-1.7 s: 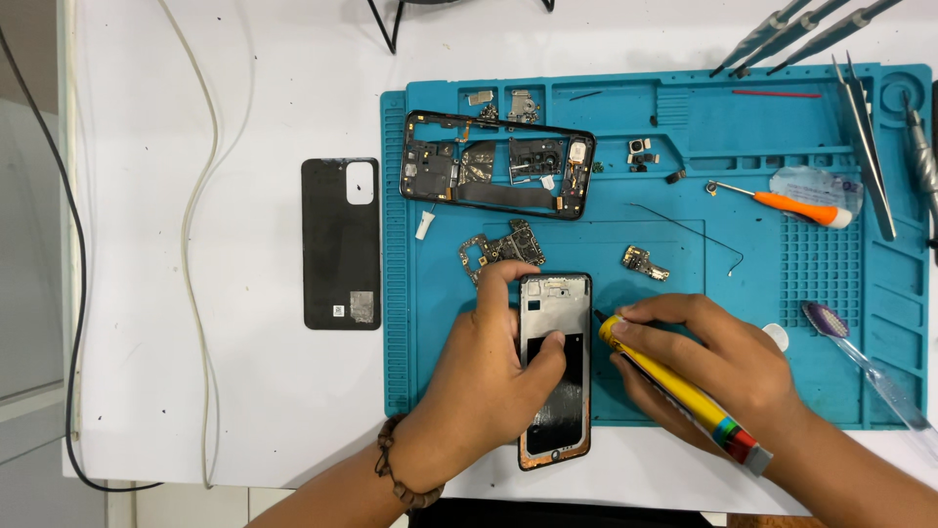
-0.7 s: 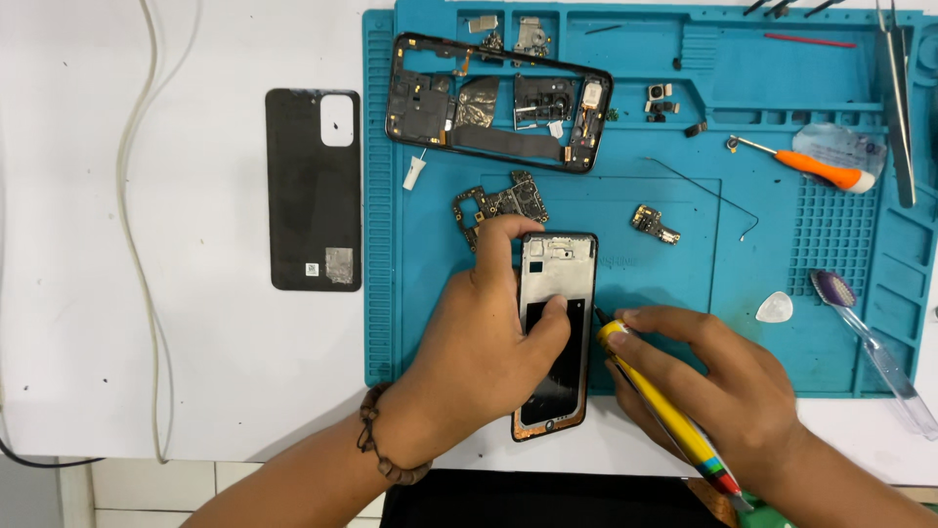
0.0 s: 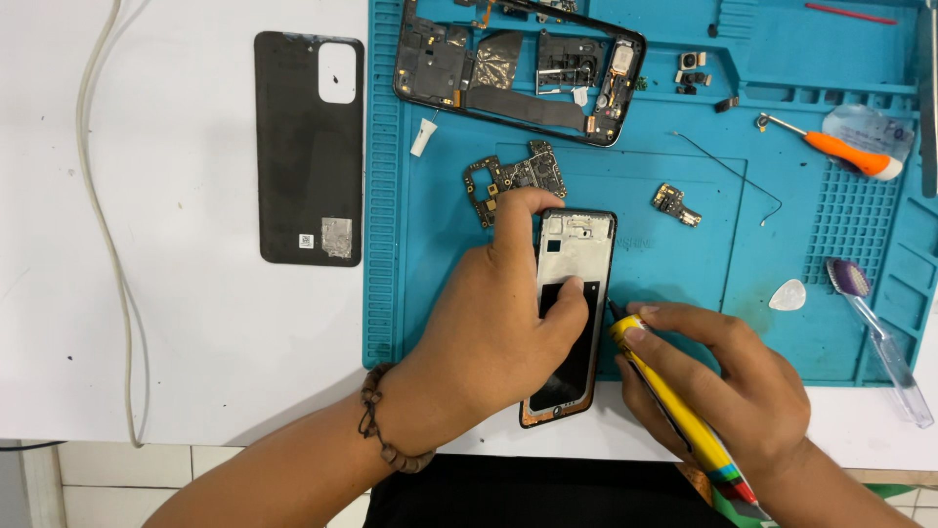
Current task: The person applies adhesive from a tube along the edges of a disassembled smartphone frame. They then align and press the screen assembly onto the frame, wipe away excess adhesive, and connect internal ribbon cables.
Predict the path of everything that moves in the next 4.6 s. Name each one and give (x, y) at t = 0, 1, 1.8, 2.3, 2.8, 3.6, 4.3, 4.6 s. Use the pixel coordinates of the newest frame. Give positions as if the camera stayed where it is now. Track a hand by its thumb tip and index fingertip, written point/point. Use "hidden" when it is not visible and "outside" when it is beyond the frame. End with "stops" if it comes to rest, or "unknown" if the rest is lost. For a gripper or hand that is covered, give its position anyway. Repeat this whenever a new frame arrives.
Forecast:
silver and black phone midframe: (570, 315) (570, 316) (572, 319) (572, 321) (572, 320) (580, 321) (581, 201) (580, 191)
yellow T-7000 glue tube: (686, 414) (672, 450) (668, 474) (664, 497) (660, 518) (795, 487) (796, 349) (764, 324)
left hand: (578, 282)/(561, 211) (578, 284)/(561, 212) (579, 286)/(563, 214) (581, 288)/(563, 216) (579, 286)/(565, 214) (586, 291)/(571, 214) (585, 190)/(534, 110) (580, 186)/(534, 106)
right hand: (631, 354)/(637, 326) (626, 398)/(628, 364) (623, 420)/(623, 390) (622, 438)/(622, 413) (615, 458)/(617, 434) (672, 455)/(671, 408) (676, 345)/(697, 300) (661, 338)/(709, 272)

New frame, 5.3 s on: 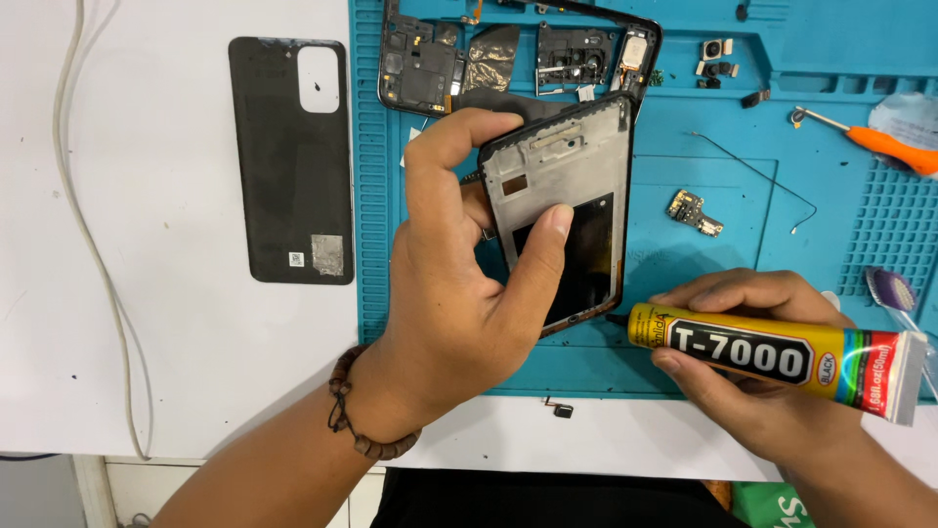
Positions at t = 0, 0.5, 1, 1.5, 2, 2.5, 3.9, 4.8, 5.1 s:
silver and black phone midframe: (560, 219) (561, 223) (572, 244) (666, 366) (587, 460) (605, 475) (671, 324) (659, 331) (662, 336)
yellow T-7000 glue tube: (769, 355) (784, 359) (905, 337) (937, 335) outside outside outside outside outside
left hand: (558, 215)/(510, 128) (560, 218)/(513, 130) (559, 225)/(523, 137) (622, 384)/(613, 338) (512, 485)/(567, 477) outside (661, 331)/(645, 266) (658, 335)/(642, 271) (660, 338)/(643, 277)
right hand: (652, 355)/(700, 306) (665, 343)/(711, 306) (797, 337)/(820, 286) (828, 346)/(848, 287) (831, 358)/(829, 302) (857, 367)/(851, 343) outside (758, 308)/(804, 230) (783, 302)/(824, 227)

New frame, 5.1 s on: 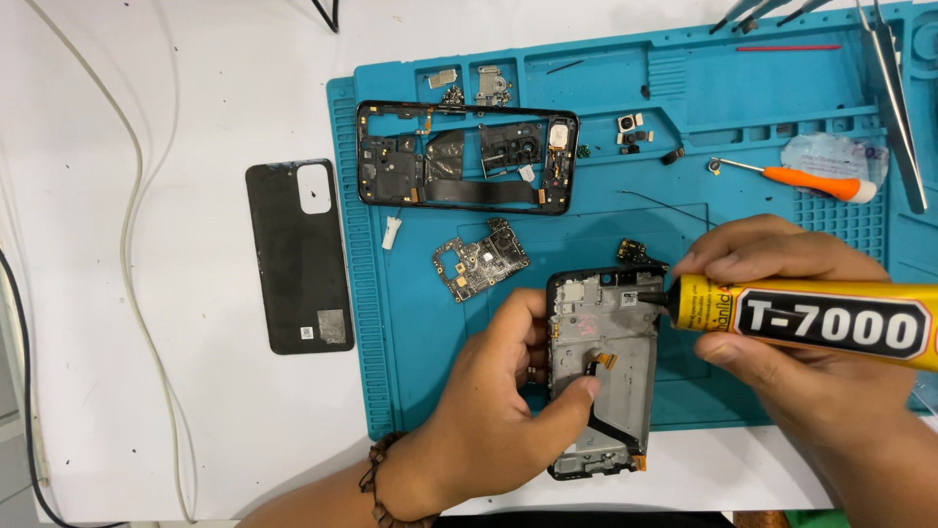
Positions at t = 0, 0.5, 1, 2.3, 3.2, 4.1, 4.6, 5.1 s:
silver and black phone midframe: (602, 375) (604, 374) (602, 373) (602, 376) (603, 375) (601, 376) (585, 360) (494, 284)
yellow T-7000 glue tube: (843, 323) (849, 325) (846, 325) (821, 337) (833, 332) (829, 330) (901, 304) (680, 322)
left hand: (597, 378)/(585, 325) (600, 381)/(590, 323) (601, 380)/(585, 318) (603, 381)/(591, 322) (604, 383)/(591, 321) (603, 382)/(591, 320) (583, 368)/(568, 301) (491, 305)/(455, 256)
right hand: (695, 338)/(715, 271) (700, 332)/(716, 270) (697, 325)/(719, 266) (668, 337)/(692, 281) (681, 325)/(704, 279) (678, 331)/(707, 270) (774, 300)/(790, 237) (651, 352)/(657, 275)

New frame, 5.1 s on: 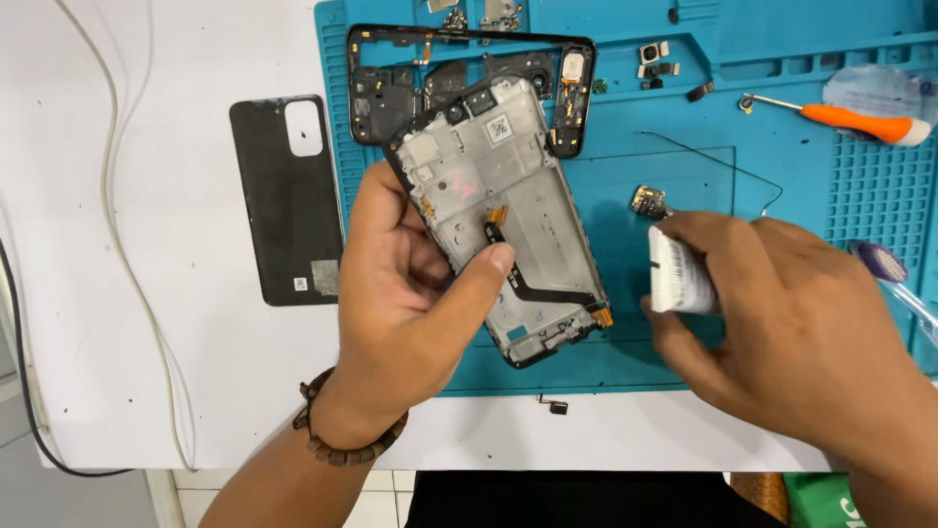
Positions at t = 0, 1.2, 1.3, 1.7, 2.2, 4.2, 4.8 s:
silver and black phone midframe: (503, 223) (497, 241) (520, 263) (556, 284) (582, 316) (473, 377) (451, 313)
yellow T-7000 glue tube: (703, 274) (678, 256) stops
dark phone screen panel: hidden hidden hidden hidden outside hidden (827, 187)
left hand: (499, 246)/(460, 192) (491, 263)/(453, 172) (511, 292)/(480, 192) (553, 333)/(512, 218) (626, 422)/(515, 222) (354, 414)/(545, 241) (330, 324)/(526, 200)
right hand: (669, 307)/(681, 223) (696, 293)/(740, 160) (668, 319)/(686, 162) (608, 317)/(639, 178) (626, 398)/(726, 328) unknown

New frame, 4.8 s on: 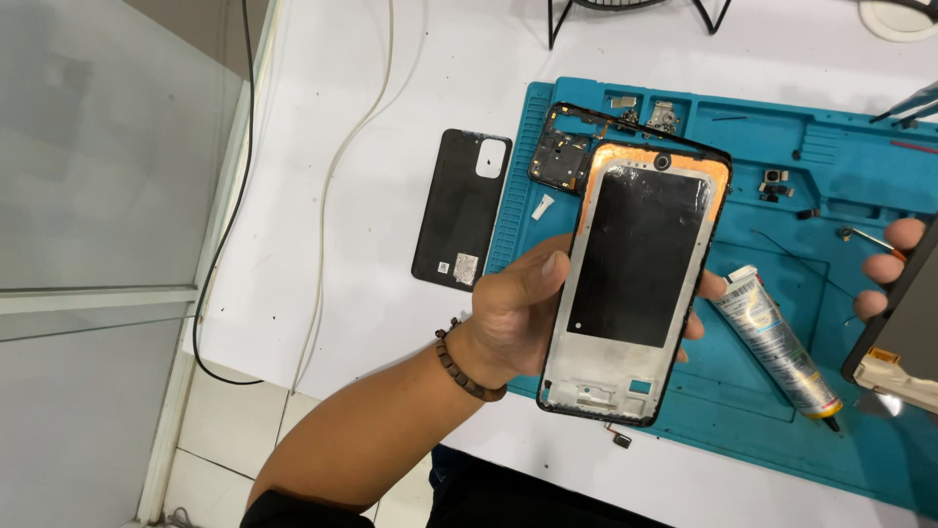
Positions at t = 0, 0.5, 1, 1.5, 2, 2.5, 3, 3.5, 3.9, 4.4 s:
silver and black phone midframe: (630, 286) (653, 287) (722, 308) (737, 310) (736, 312) (742, 316) (748, 318) (700, 299) (686, 295) (664, 295)
dark phone screen panel: (912, 323) (937, 289) outside (894, 319) (870, 324) (858, 327) (859, 330) outside (932, 272) (880, 270)
left hand: (564, 261)/(696, 230) (606, 277)/(687, 230) (726, 332)/(730, 236) (753, 345)/(731, 242) (751, 354)/(723, 240) (745, 372)/(715, 233) (757, 379)/(734, 246) (698, 324)/(710, 232) (671, 300)/(715, 232) (626, 287)/(701, 255)
right hand: outside/(886, 236) outside/(886, 233) outside/(924, 242) (903, 365)/(884, 263) (877, 380)/(885, 261) (854, 400)/(875, 265) (848, 412)/(889, 264) outside outside/(898, 195) (936, 257)/outside

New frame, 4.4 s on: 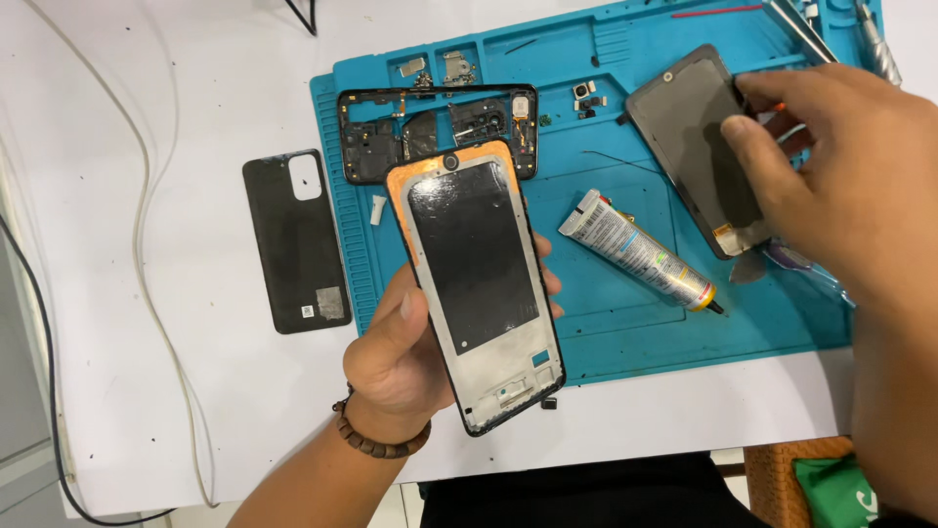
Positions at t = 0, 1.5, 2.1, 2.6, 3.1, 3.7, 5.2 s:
silver and black phone midframe: (478, 283) (526, 303) (525, 301) (525, 300) (520, 294) (514, 292) (574, 319)
yellow T-7000 glue tube: (640, 252) (764, 300) (755, 297) (751, 308) (749, 327) (749, 351) (747, 325)
left hand: (422, 299)/(510, 219) (471, 291)/(562, 254) (469, 296)/(557, 256) (468, 297)/(552, 258) (464, 290)/(548, 253) (460, 291)/(543, 248) (530, 328)/(582, 253)
right hand: (738, 126)/(748, 78) (676, 317)/(680, 235) (670, 323)/(661, 240) (663, 329)/(652, 252) (665, 353)/(640, 273) (667, 388)/(637, 309) (656, 355)/(651, 269)

